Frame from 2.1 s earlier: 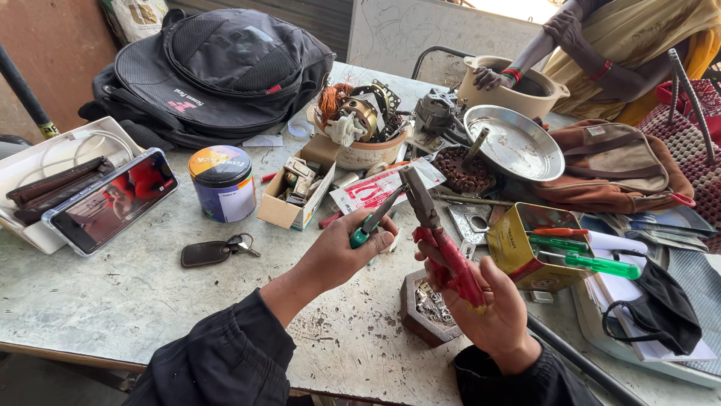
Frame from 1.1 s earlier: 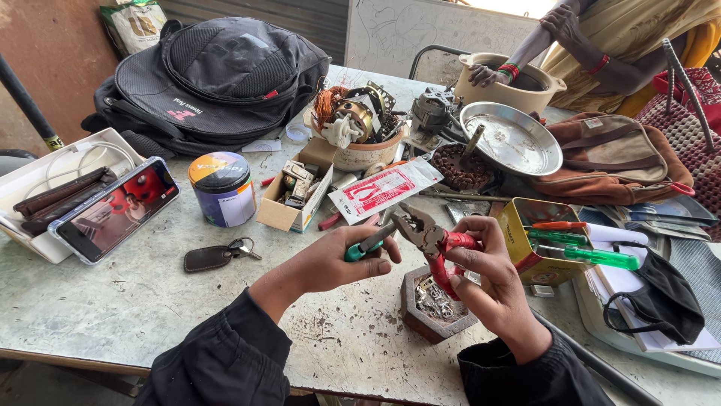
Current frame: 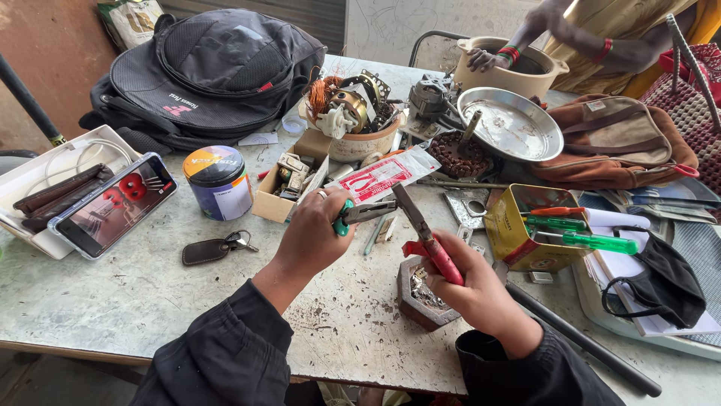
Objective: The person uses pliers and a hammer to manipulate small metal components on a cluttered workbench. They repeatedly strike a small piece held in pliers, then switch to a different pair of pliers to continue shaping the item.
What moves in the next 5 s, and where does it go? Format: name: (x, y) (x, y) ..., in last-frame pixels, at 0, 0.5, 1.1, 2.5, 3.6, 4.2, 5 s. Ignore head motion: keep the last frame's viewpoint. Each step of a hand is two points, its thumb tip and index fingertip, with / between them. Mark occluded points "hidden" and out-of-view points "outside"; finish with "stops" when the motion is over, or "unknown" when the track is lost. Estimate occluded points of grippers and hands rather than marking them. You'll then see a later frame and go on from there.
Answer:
red-handled combination pliers: (431, 242) (424, 249) (436, 240) (424, 235) (431, 227) stops
green-handled needle-nose pliers: (348, 217) (342, 212) (354, 210) (360, 226) (384, 245) (388, 251) (387, 252)
small metal piece: (397, 204) (392, 206) (405, 197) (396, 181) (439, 225) (446, 228) (440, 232)
left hand: (352, 222)/(348, 196) (366, 222)/(340, 195) (354, 215)/(354, 194) (373, 243)/(367, 235) (377, 250)/(377, 244) (386, 263)/(384, 260) (402, 263)/(401, 231)
right hand: (428, 280)/(424, 238) (441, 303)/(412, 271) (452, 290)/(419, 260) (425, 258)/(403, 227) (448, 230)/(446, 218) (439, 239)/(453, 236) (445, 240)/(439, 228)

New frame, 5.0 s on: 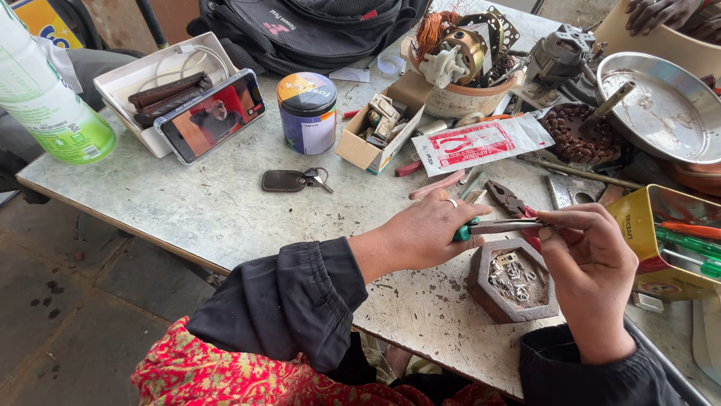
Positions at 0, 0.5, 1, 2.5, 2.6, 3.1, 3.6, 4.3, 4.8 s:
green-handled needle-nose pliers: (469, 229) (472, 228) (467, 224) (474, 235) (474, 235) (468, 231) (460, 220) (455, 213) (455, 216)
left hand: (484, 244)/(490, 209) (487, 242)/(470, 228) (485, 237)/(485, 212) (482, 247)/(485, 209) (482, 247)/(484, 210) (469, 240)/(461, 224) (459, 223)/(453, 211) (449, 220)/(451, 199) (452, 222)/(455, 197)
right hand: (548, 232)/(544, 218) (548, 229)/(545, 203) (567, 226)/(573, 199) (555, 237)/(550, 219) (553, 238)/(550, 220) (552, 234)/(552, 215) (556, 228)/(552, 205) (558, 228)/(562, 205) (544, 229)/(547, 208)

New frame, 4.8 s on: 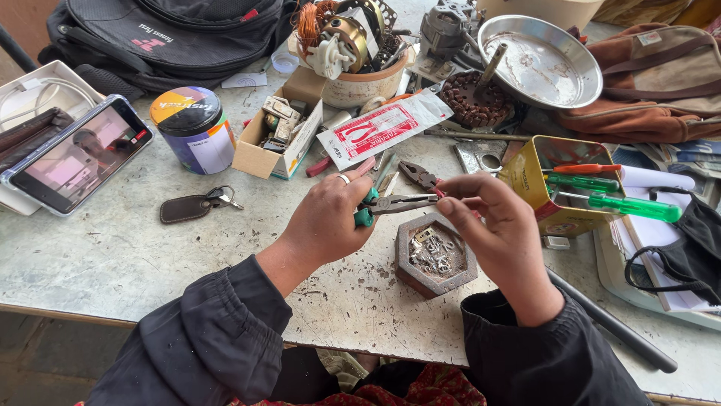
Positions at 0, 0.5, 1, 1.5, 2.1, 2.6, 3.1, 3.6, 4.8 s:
red-handled combination pliers: (435, 188) (435, 188) (435, 188) (441, 193) (468, 166) (427, 208) (415, 220) (418, 227) (433, 207)
green-handled needle-nose pliers: (371, 208) (371, 205) (366, 194) (360, 191) (347, 188) (338, 184) (351, 201) (350, 199) (353, 209)
small metal piece: (437, 197) (434, 196) (425, 180) (418, 177) (409, 166) (381, 139) hidden hidden (400, 177)
left hand: (368, 214)/(366, 189) (381, 214)/(363, 195) (374, 203)/(364, 173) (366, 199)/(349, 186) (364, 195)/(338, 187) (365, 190)/(351, 184) (380, 216)/(365, 208) (374, 210)/(367, 187) (380, 215)/(361, 216)
right hand: (446, 205)/(444, 184) (467, 194)/(457, 187) (481, 185)/(477, 174) (452, 197)/(445, 180) (459, 181)/(466, 148) (419, 238)/(432, 182) (416, 252)/(422, 191) (411, 281)/(424, 195) (429, 223)/(436, 185)

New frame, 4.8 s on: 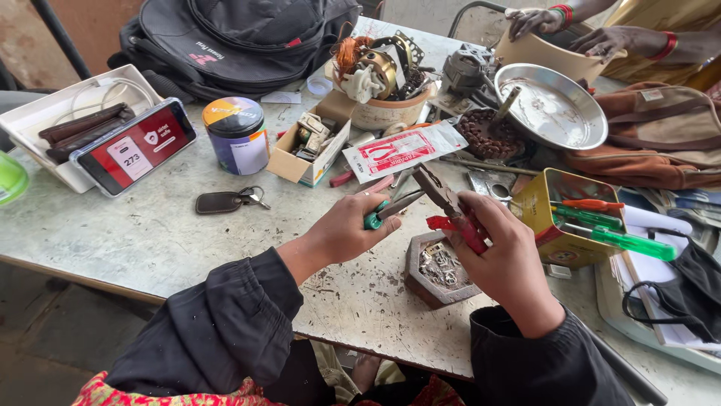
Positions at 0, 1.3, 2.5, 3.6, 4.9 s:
red-handled combination pliers: (456, 214) (478, 202) (446, 214) (413, 271) (421, 230)
green-handled needle-nose pliers: (379, 214) (362, 196) (375, 203) (383, 233) (363, 217)
small metal piece: (425, 189) (458, 172) (425, 189) hidden hidden
left hand: (403, 221)/(385, 222) (381, 198)/(379, 184) (388, 213)/(378, 177) (407, 244)/(399, 241) (395, 218)/(389, 204)
right hand: (448, 232)/(457, 198) (456, 224)/(466, 194) (432, 232)/(447, 203) (426, 275)/(418, 242) (413, 263)/(413, 208)

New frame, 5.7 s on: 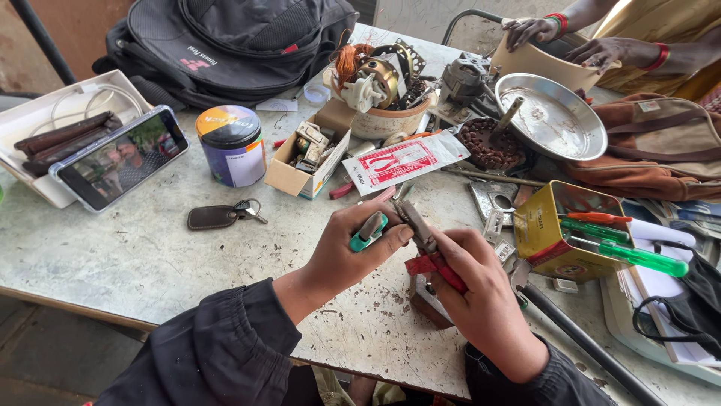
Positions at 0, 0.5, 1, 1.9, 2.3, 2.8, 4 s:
red-handled combination pliers: (431, 250) (440, 260) (463, 235) (457, 234) (457, 235) (459, 236) (480, 286)
green-handled needle-nose pliers: (367, 232) (372, 243) (391, 229) (393, 240) (392, 242) (391, 243) (383, 293)
left hand: (408, 231)/(401, 227) (417, 245)/(406, 238) (417, 238)/(417, 225) (418, 248)/(413, 212) (420, 248)/(412, 221) (419, 248)/(412, 223) (416, 325)/(387, 334)
right hand: (434, 278)/(430, 230) (430, 286)/(430, 226) (443, 265)/(444, 227) (439, 256)/(451, 213) (438, 256)/(451, 214) (441, 258)/(452, 213) (468, 290)/(456, 247)

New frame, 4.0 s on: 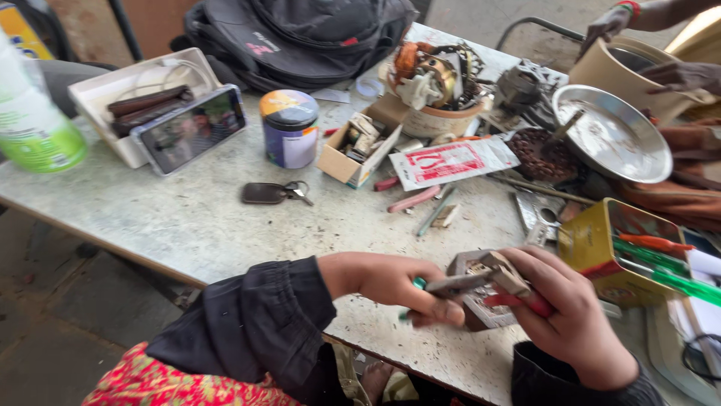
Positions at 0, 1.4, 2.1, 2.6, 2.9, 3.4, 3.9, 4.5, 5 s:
red-handled combination pliers: (523, 293) (532, 245) (625, 248) (573, 218) (532, 222) (552, 206) stops
green-handled needle-nose pliers: (426, 286) (390, 233) stops
small metal piece: hidden (487, 205) (487, 178) (486, 160) (512, 209) (524, 228) (523, 231) (531, 243) (533, 243)
left hand: (457, 321)/(424, 327) (502, 226)/(489, 199) (524, 189)/(536, 211) (474, 162)/(483, 184) (505, 214)/(506, 209) (519, 233)/(517, 220) (520, 242)/(514, 218) (527, 245)/(541, 230) (531, 248)/(539, 233)
right hand: (508, 296)/(503, 252) (487, 260)/(486, 235) (529, 250)/(559, 197) (515, 241)/(538, 184) (504, 236)/(515, 201) (525, 241)/(528, 225) (530, 239)/(535, 227) (540, 241)/(524, 229) (540, 241)/(528, 229)

